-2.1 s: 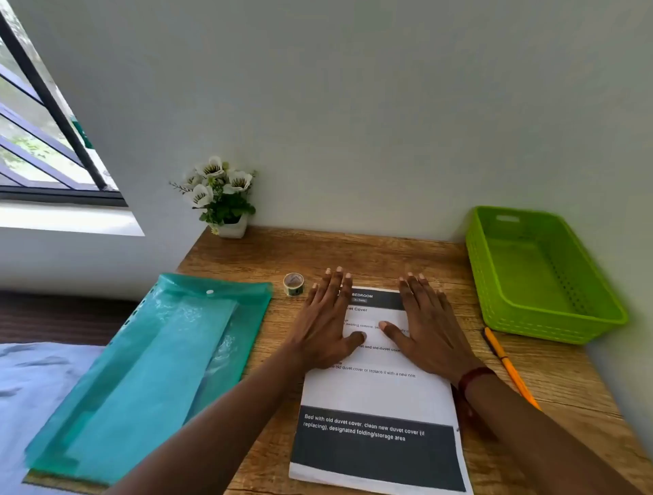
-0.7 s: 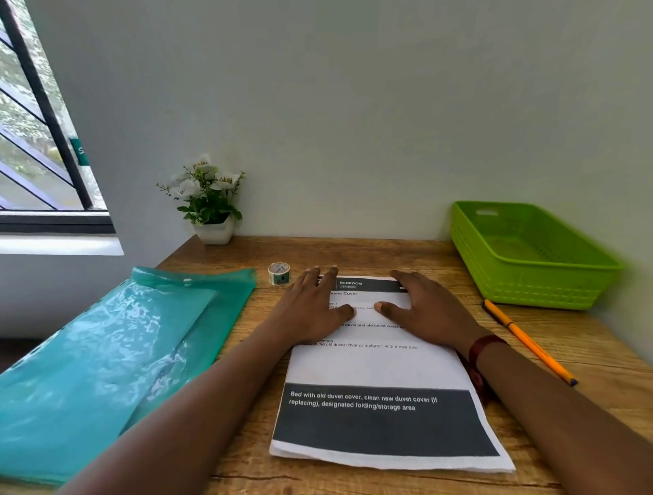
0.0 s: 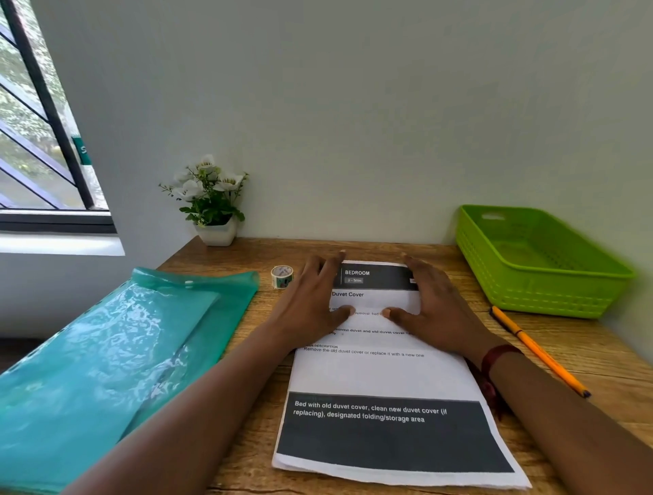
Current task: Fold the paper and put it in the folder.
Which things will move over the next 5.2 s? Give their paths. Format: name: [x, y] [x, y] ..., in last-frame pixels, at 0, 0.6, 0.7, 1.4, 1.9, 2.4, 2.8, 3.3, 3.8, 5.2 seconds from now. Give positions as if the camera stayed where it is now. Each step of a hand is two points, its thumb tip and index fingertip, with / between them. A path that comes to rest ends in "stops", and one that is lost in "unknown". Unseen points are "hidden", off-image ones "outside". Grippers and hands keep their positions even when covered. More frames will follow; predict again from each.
printed duvet cover paper sheet: [380, 352] [380, 346] [379, 341] [377, 343] [375, 355] [372, 346] [373, 344] [373, 344] [377, 341] [367, 325]
left hand: [355, 305]/[342, 247] [332, 285]/[337, 257] [330, 285]/[338, 268] [351, 318]/[351, 291] [362, 324]/[360, 290] [347, 309]/[345, 288] [342, 312]/[340, 287] [348, 314]/[342, 275] [341, 286]/[335, 257] [360, 325]/[358, 290]
right hand: [387, 308]/[402, 256] [414, 284]/[414, 269] [412, 283]/[412, 275] [385, 320]/[384, 291] [365, 328]/[366, 293] [390, 316]/[390, 290] [394, 316]/[394, 289] [391, 319]/[398, 278] [405, 295]/[408, 256] [374, 334]/[373, 296]

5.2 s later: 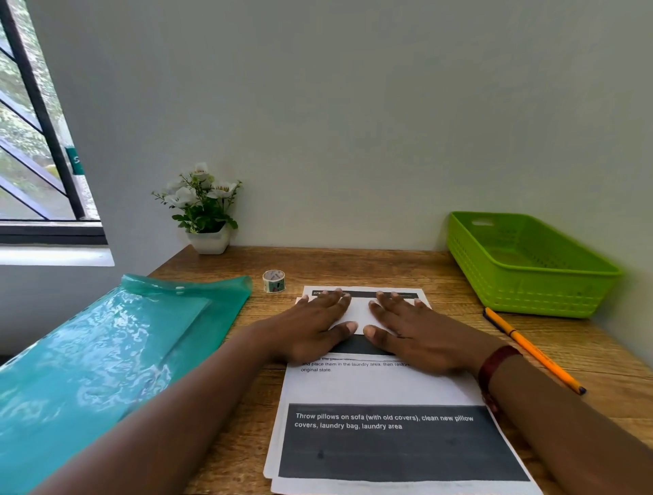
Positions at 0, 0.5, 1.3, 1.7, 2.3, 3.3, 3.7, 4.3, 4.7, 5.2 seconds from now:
printed duvet cover paper sheet: [360, 325] [360, 326] [358, 321] [360, 316] [359, 313] [368, 303] [363, 314] [354, 317] [359, 314] [358, 313]
left hand: [353, 327]/[351, 293] [345, 325]/[338, 292] [344, 327]/[336, 275] [343, 321]/[334, 263] [328, 298]/[329, 262] [331, 301]/[331, 295] [348, 329]/[343, 306] [355, 336]/[354, 299] [344, 326]/[331, 293] [345, 326]/[332, 293]
right hand: [368, 334]/[366, 299] [375, 334]/[375, 299] [377, 329]/[378, 289] [385, 317]/[387, 269] [387, 323]/[393, 260] [404, 297]/[402, 293] [382, 332]/[382, 299] [355, 340]/[355, 300] [374, 331]/[381, 297] [373, 333]/[380, 297]

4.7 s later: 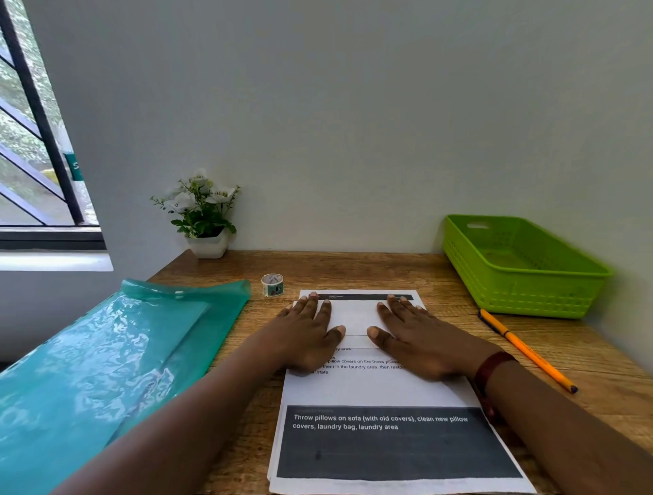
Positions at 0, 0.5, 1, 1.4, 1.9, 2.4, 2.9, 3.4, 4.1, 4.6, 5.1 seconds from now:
printed duvet cover paper sheet: [356, 317] [356, 317] [354, 318] [319, 320] stops
white envelope with yellow flap: [104, 378] [104, 378] [104, 378] [104, 378] [104, 378] [104, 378] [104, 378] [104, 378] [109, 382] [124, 339] [86, 270]
teal plastic folder: [112, 376] [112, 376] [112, 376] [112, 376] [112, 376] [109, 386] [126, 384] [128, 384] [112, 389] stops
left hand: [342, 329]/[329, 297] [343, 329]/[330, 297] [343, 326]/[330, 292] [308, 292]/[299, 259] [148, 314]/[137, 287] [89, 331]/[73, 326] [75, 337]/[65, 334] [53, 332]/[53, 337] [50, 331]/[47, 335] stops
right hand: [371, 334]/[378, 300] [370, 336]/[377, 301] [367, 326]/[373, 292] [333, 330]/[333, 284] [198, 343]/[210, 299] [164, 329]/[177, 318] [195, 284]/[191, 282] [190, 291]/[180, 294] [174, 309]/[169, 300] [182, 256]/[175, 256] [163, 198]/[144, 193]

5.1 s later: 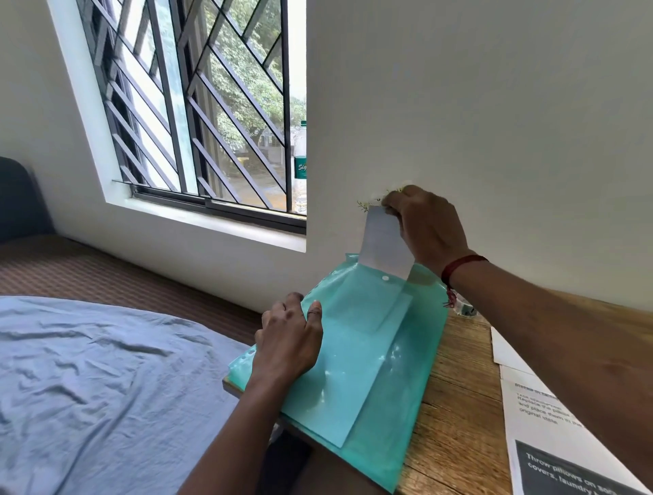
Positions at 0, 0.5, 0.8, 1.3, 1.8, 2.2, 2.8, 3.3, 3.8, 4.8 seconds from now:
white envelope with yellow flap: [380, 267] [398, 218] [387, 224] [407, 242] [562, 301] outside outside [633, 339] outside outside
teal plastic folder: [349, 359] [348, 355] [348, 364] [349, 341] stops
left hand: [313, 300]/[303, 301] [314, 304]/[301, 307] [316, 305]/[301, 302] [340, 264]/[320, 241] [524, 313]/[491, 252] [605, 377]/[612, 290] [567, 367]/[582, 294] [546, 353]/[566, 297] [633, 395]/outside [601, 380]/[633, 303]
right hand: [403, 210]/[390, 204] [428, 157]/[411, 145] [428, 158]/[409, 141] [478, 189]/[471, 186] [600, 275]/[608, 272] outside outside outside outside outside

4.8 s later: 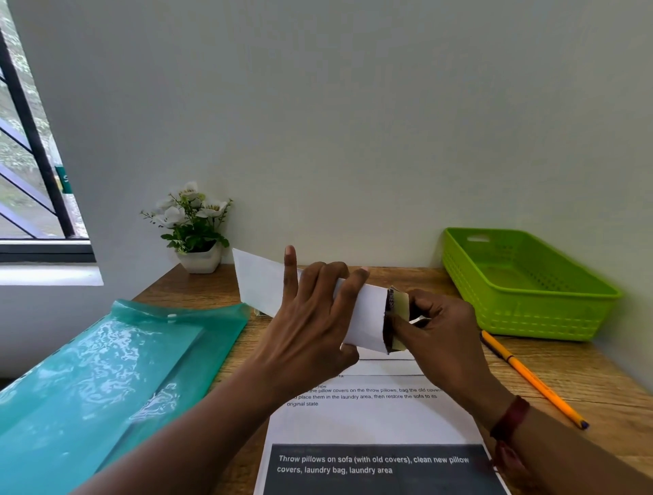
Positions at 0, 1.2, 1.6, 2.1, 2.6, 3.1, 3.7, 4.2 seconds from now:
printed duvet cover paper sheet: [383, 355] [383, 355] [383, 355] [334, 344] [338, 337] [407, 298] [400, 311] [398, 330]
white envelope with yellow flap: [326, 301] [340, 297] [339, 299] [286, 291] [279, 291] [267, 290] [264, 290] [268, 295]
left hand: [352, 345]/[356, 270] [318, 329]/[330, 253] [325, 337]/[329, 251] [306, 325]/[294, 241] [295, 318]/[283, 244] [280, 318]/[271, 248] [279, 320]/[270, 245] [275, 327]/[281, 249]
right hand: [383, 309]/[382, 309] [416, 289]/[415, 286] [413, 304]/[413, 292] [381, 335]/[382, 317] [381, 336]/[386, 303] [464, 282]/[459, 277] [447, 292]/[441, 290] [436, 303]/[432, 303]

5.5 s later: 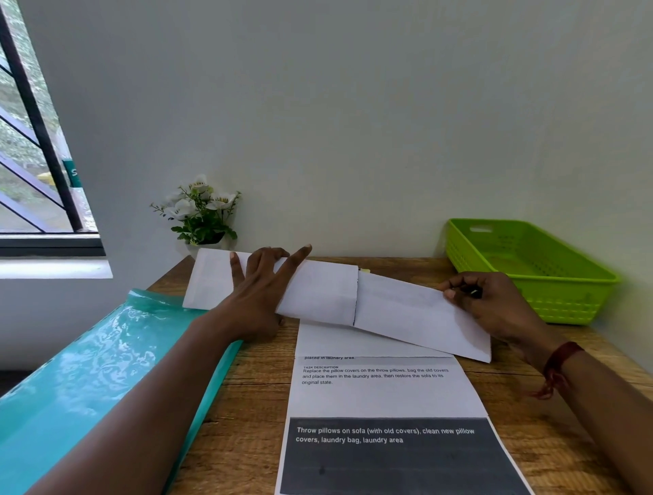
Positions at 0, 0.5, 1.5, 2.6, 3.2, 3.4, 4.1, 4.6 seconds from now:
printed duvet cover paper sheet: [420, 314] [402, 306] [405, 276] hidden hidden hidden hidden hidden
white envelope with yellow flap: [286, 289] [310, 293] [320, 287] [355, 304] [362, 361] [364, 377] [371, 391] [378, 393]
left hand: [287, 317]/[304, 241] [317, 320]/[329, 248] [334, 317]/[330, 245] [380, 333]/[364, 256] [375, 287]/[368, 270] [366, 294]/[358, 277] [364, 290]/[367, 292] [355, 289]/[354, 288]
right hand: [444, 292]/[440, 291] [439, 271]/[439, 262] [441, 261]/[413, 269] [409, 287]/[411, 276] [406, 276]/[414, 255] [381, 298]/[386, 272] [385, 290]/[381, 289] [396, 290]/[394, 280]

